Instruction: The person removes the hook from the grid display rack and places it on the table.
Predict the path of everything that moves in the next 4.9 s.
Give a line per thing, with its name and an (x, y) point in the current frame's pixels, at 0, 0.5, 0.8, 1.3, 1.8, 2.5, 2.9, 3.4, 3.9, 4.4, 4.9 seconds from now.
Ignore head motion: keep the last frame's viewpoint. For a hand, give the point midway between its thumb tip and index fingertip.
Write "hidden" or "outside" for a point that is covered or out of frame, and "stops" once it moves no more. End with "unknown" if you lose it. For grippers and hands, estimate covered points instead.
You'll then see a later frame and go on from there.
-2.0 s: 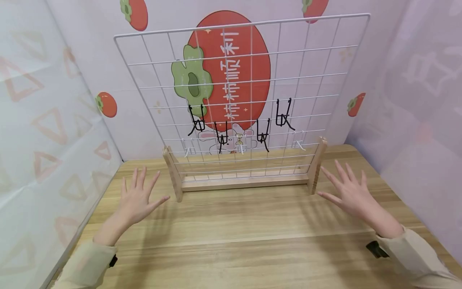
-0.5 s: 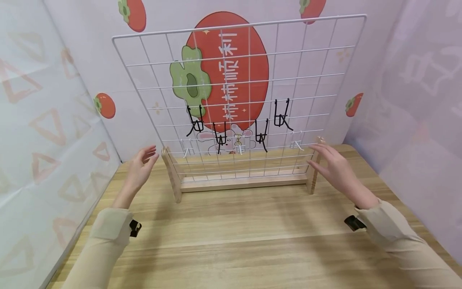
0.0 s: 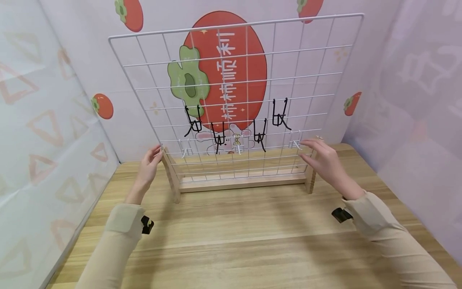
white wire hook: (295, 142) (295, 142) (295, 143) (294, 141) (295, 139) (298, 155) (296, 165) (294, 177) (295, 185) (298, 191) (300, 194)
right hand: (302, 149) (299, 149) (299, 148) (299, 142) (303, 142) (306, 158) (302, 170) (301, 182) (300, 188) (301, 192) (301, 194)

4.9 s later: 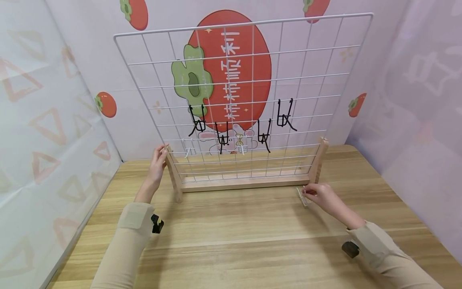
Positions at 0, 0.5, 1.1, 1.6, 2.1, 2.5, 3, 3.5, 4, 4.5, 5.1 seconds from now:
right hand: (305, 196) (304, 197) (300, 201) (298, 202) (296, 192) (297, 178) (297, 160) (297, 141) (295, 126) (292, 125) (291, 118)

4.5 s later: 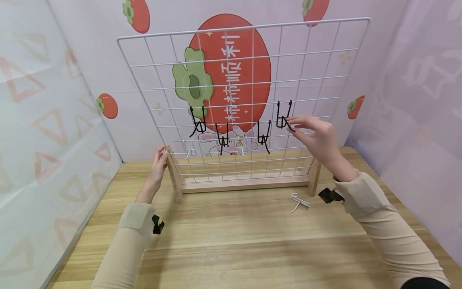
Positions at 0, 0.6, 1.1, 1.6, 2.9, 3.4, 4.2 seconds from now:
black wire hook: (283, 120) (283, 117) (286, 113) (287, 112) (291, 138) (291, 150) (284, 173)
right hand: (291, 126) (290, 119) (294, 112) (297, 112) (300, 138) (299, 150) (290, 173)

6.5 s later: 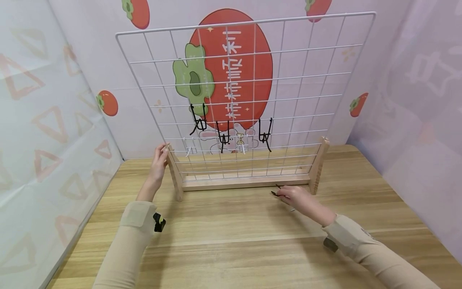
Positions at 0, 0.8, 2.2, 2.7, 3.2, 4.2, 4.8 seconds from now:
right hand: (279, 198) (277, 206) (276, 190) (279, 172) (279, 158) (273, 147) (269, 148)

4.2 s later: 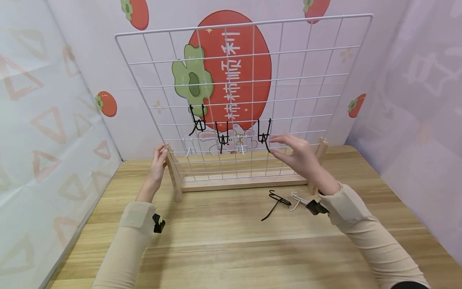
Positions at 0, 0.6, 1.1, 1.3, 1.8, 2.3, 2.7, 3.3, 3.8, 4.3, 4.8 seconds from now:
black wire hook: (263, 136) (263, 136) (264, 136) (264, 136) (264, 131) (265, 129) (266, 131) (269, 137) (272, 147) (272, 159) (267, 170)
right hand: (272, 147) (268, 149) (269, 142) (269, 140) (270, 132) (272, 131) (273, 133) (277, 140) (280, 151) (278, 163) (272, 174)

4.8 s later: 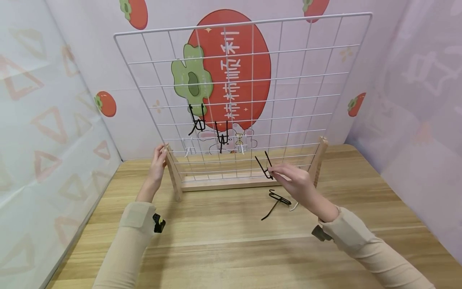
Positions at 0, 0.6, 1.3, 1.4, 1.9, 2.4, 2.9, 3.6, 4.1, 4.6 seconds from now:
black wire hook: (267, 169) (261, 182) (259, 188) (259, 188) (259, 192) (259, 194) (259, 194) (258, 195) (257, 197) (256, 199)
right hand: (272, 174) (264, 188) (261, 192) (261, 192) (259, 196) (259, 199) (259, 199) (257, 202) (255, 206) (254, 210)

